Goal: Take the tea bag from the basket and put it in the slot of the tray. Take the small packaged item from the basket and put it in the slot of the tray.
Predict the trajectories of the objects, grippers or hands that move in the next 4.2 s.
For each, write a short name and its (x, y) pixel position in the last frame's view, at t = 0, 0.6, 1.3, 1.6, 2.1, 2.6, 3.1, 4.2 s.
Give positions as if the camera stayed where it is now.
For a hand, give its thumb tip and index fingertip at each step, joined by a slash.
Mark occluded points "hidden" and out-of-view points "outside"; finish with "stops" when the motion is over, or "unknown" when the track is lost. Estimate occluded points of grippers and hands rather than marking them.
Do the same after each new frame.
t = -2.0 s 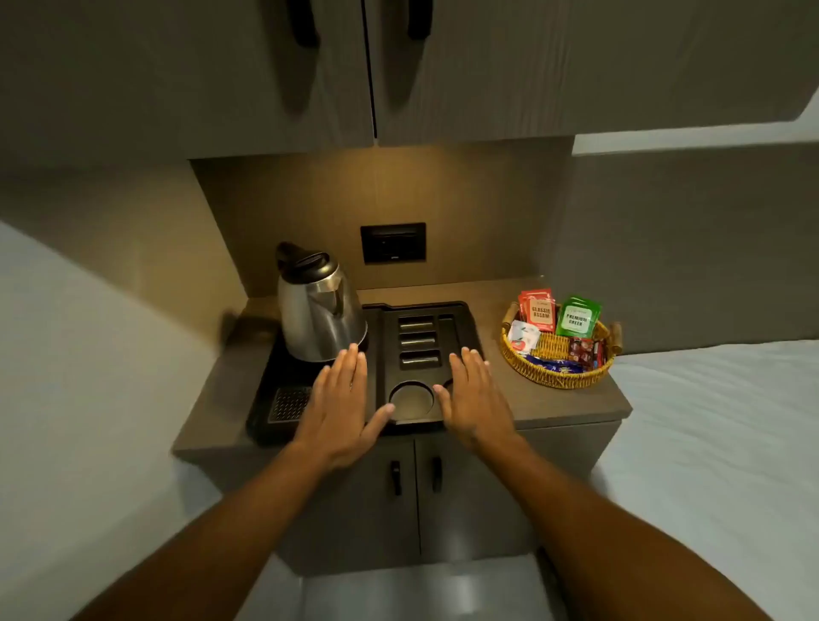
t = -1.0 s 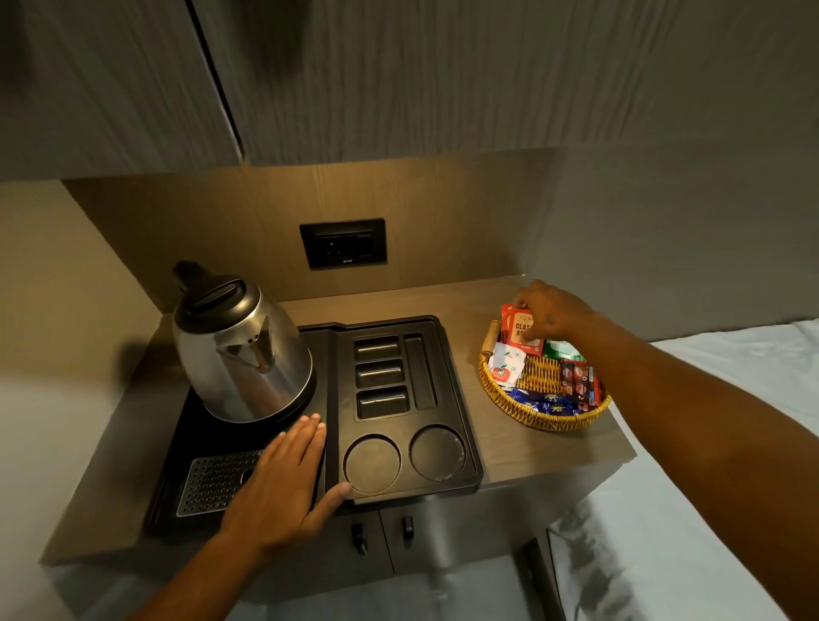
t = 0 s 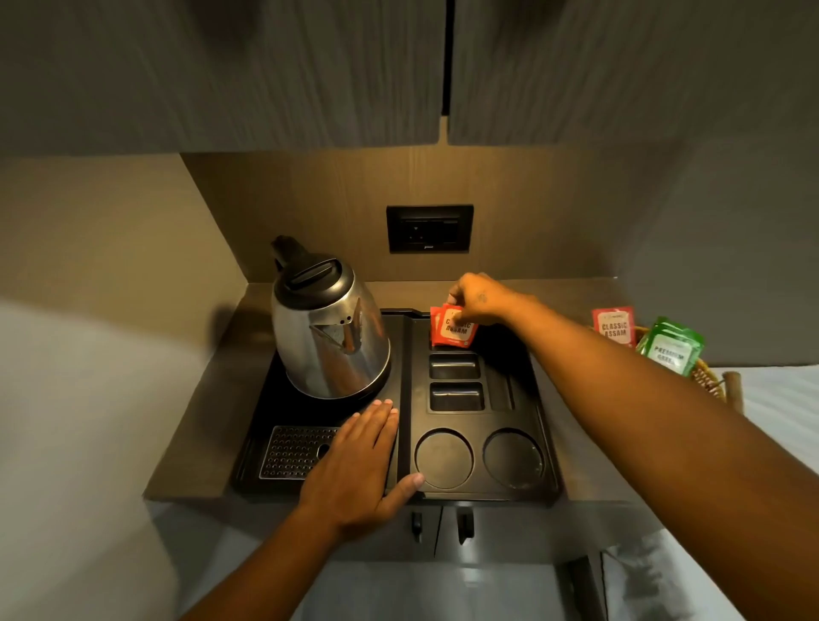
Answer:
green tea bags: (671, 351) (669, 357) (673, 331) (478, 335) (454, 353) stops
white sachets with red logo: (594, 378) (594, 378) (594, 378) (594, 378) (594, 378) (593, 375) (505, 354) (455, 391)
right hand: (450, 323)/(448, 315) (652, 348)/(664, 321) (667, 321)/(667, 312) (478, 329)/(474, 323) (523, 328)/(522, 307) (593, 377)/(592, 370) (498, 355)/(497, 351) (612, 422)/(611, 408)

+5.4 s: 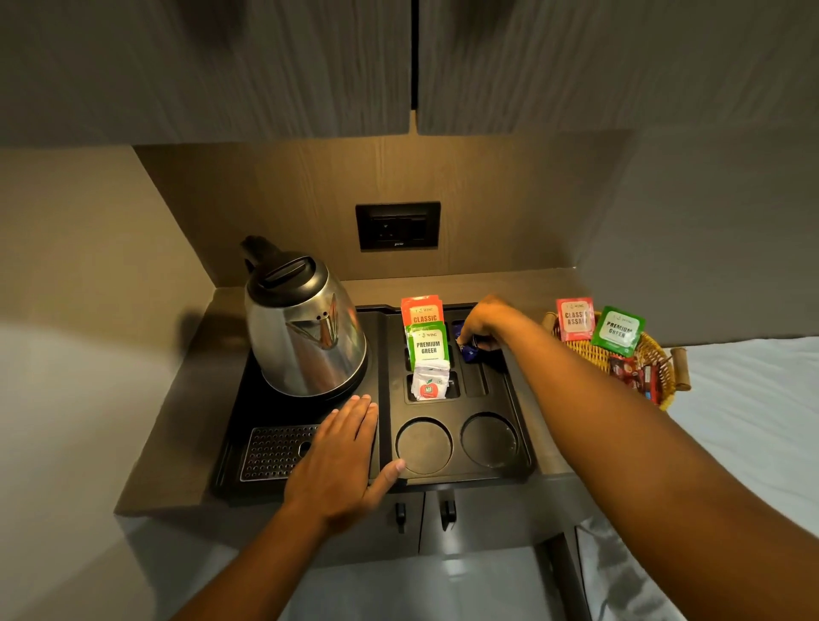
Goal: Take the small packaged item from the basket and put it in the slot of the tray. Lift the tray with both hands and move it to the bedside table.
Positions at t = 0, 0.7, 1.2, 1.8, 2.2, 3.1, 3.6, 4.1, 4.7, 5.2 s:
red Classic Assam tea bags: (422, 312) (422, 312) (422, 312) (422, 312) (422, 312) (422, 313) (467, 271) outside hidden hidden
green tea bags: (427, 343) (427, 343) (427, 343) (427, 343) (427, 343) (428, 345) (471, 304) outside hidden hidden
white sachets with red logo: (430, 380) (430, 380) (430, 380) (430, 380) (430, 380) (430, 381) (470, 347) outside hidden hidden
blue stick sachets: (466, 343) (466, 338) (466, 338) (466, 338) (466, 338) (465, 337) (521, 303) outside hidden hidden
red coffee sachets: (627, 374) (627, 374) (625, 389) (490, 339) (469, 352) (469, 368) (530, 347) outside hidden hidden
black compartment tray: (379, 396) (379, 396) (379, 396) (379, 396) (379, 396) (383, 400) (406, 370) (761, 525) hidden hidden
steel electric kettle: (305, 327) (305, 327) (305, 327) (305, 327) (305, 327) (301, 332) (321, 267) (760, 376) hidden hidden
left hand: (401, 458)/(376, 399) (401, 459)/(375, 402) (400, 457)/(375, 403) (402, 458)/(376, 400) (401, 457)/(376, 399) (243, 391)/(240, 402) (258, 320)/(270, 334) (588, 390)/(546, 406) outside unknown
right hand: (460, 346)/(469, 337) (601, 345)/(619, 337) (602, 370)/(618, 361) (477, 349)/(488, 356) (455, 368)/(474, 356) (499, 354)/(504, 379) (558, 324)/(564, 338) outside unknown

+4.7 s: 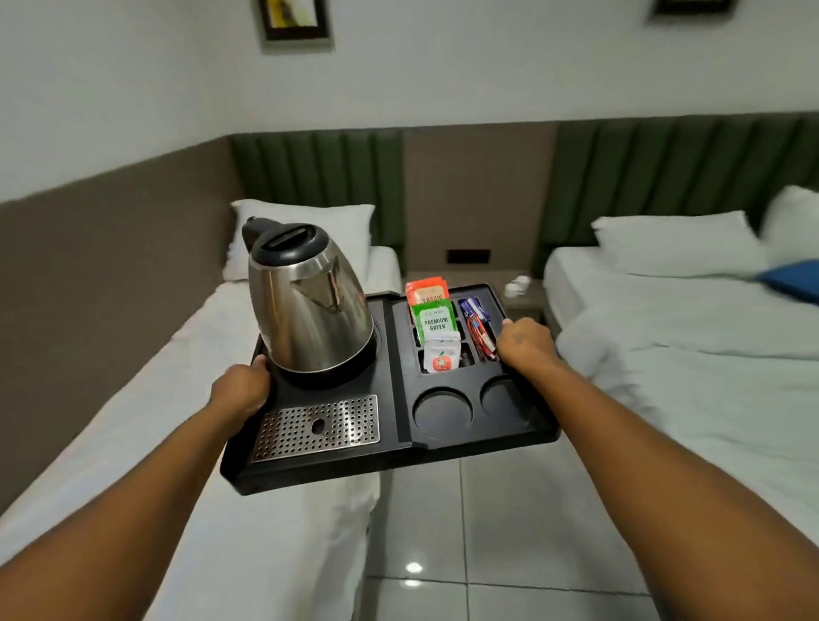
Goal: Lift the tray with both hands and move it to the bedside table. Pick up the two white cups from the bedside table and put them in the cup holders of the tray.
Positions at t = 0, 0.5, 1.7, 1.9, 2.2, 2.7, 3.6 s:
red Classic Assam tea bags: (427, 292) (499, 224) (476, 267) stops
green tea bags: (435, 319) (502, 241) (477, 277) (476, 278) (476, 277) (476, 279) (479, 272)
white sachets with red logo: (442, 353) (504, 261) (477, 286) (476, 286) (476, 286) (476, 287) (478, 279)
blue stick sachets: (473, 311) (526, 239) (487, 273) stops
red coffee sachets: (482, 339) (530, 255) (489, 282) (487, 283) (487, 283) (488, 284) (488, 277)
black compartment tray: (392, 383) (472, 270) (462, 283) (462, 284) (463, 283) (463, 284) (467, 278)
steel electric kettle: (308, 302) (436, 213) (447, 261) stops
left hand: (270, 349)/(262, 381) (397, 247)/(387, 266) (428, 278)/(426, 287) (429, 279)/(426, 288) (430, 279)/(428, 287) (428, 282)/(425, 288) (504, 288)/(506, 280)
right hand: (511, 317)/(521, 334) (547, 245)/(552, 259) (498, 283)/(498, 288) (496, 284)/(497, 288) (496, 284)/(499, 286) (495, 282)/(499, 284) (515, 281)/(517, 273)

